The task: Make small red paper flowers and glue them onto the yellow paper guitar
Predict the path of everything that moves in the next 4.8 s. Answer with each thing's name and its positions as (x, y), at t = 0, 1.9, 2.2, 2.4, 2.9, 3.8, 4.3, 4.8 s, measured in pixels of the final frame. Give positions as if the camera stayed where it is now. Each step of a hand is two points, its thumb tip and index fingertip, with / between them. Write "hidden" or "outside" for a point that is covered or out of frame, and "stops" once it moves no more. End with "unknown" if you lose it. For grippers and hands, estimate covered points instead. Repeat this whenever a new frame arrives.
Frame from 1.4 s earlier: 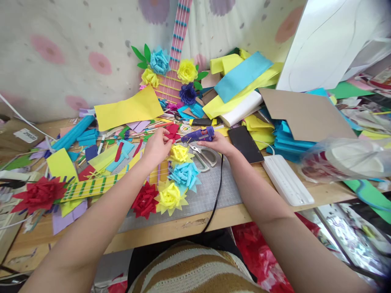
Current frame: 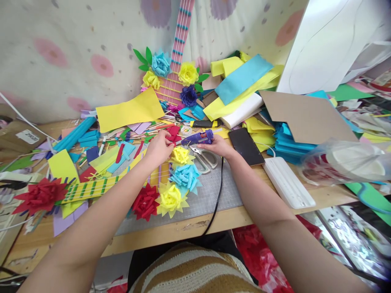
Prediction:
small red paper flower: (170, 140) (162, 146) stops
left hand: (172, 145)/(172, 137) (162, 144)/(153, 137) (160, 145)/(151, 139) (161, 147)/(149, 142) (164, 137)/(161, 137) (161, 151)/(166, 141) (162, 149)/(171, 141) (164, 148)/(168, 141)
right hand: (196, 147)/(195, 142) (199, 139)/(206, 138) unknown

